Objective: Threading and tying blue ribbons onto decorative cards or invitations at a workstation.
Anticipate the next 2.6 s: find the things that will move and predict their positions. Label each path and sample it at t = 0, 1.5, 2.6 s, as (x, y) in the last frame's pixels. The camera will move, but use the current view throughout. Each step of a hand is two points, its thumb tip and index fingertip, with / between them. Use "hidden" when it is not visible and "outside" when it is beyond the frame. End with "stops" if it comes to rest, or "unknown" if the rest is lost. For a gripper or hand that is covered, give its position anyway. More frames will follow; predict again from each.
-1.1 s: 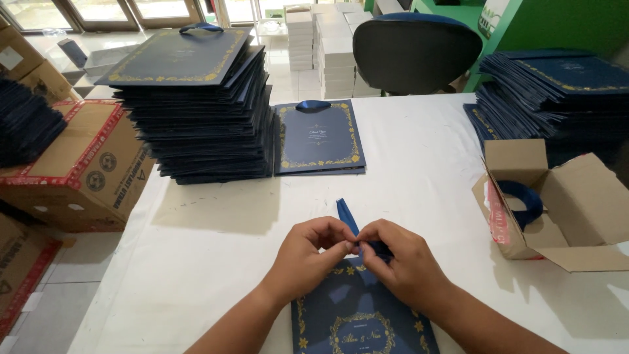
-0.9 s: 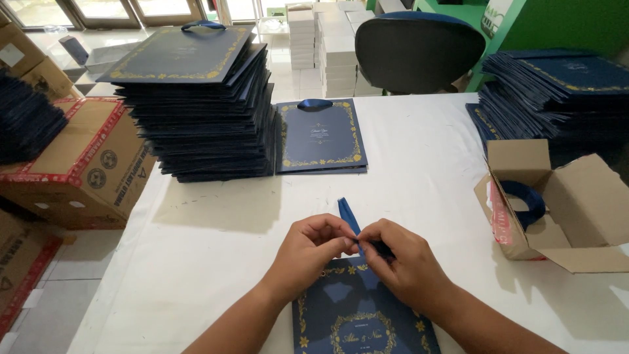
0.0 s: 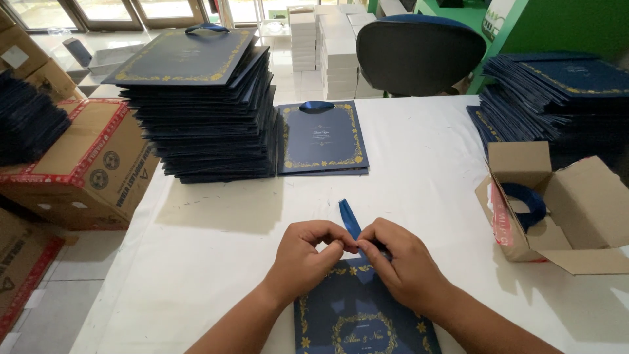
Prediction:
navy card with gold floral border: (362, 317) (361, 315) (399, 302)
blue satin ribbon: (354, 225) (353, 228) (371, 216)
left hand: (340, 242)/(357, 247) (334, 266)/(317, 263) (348, 251)/(354, 249)

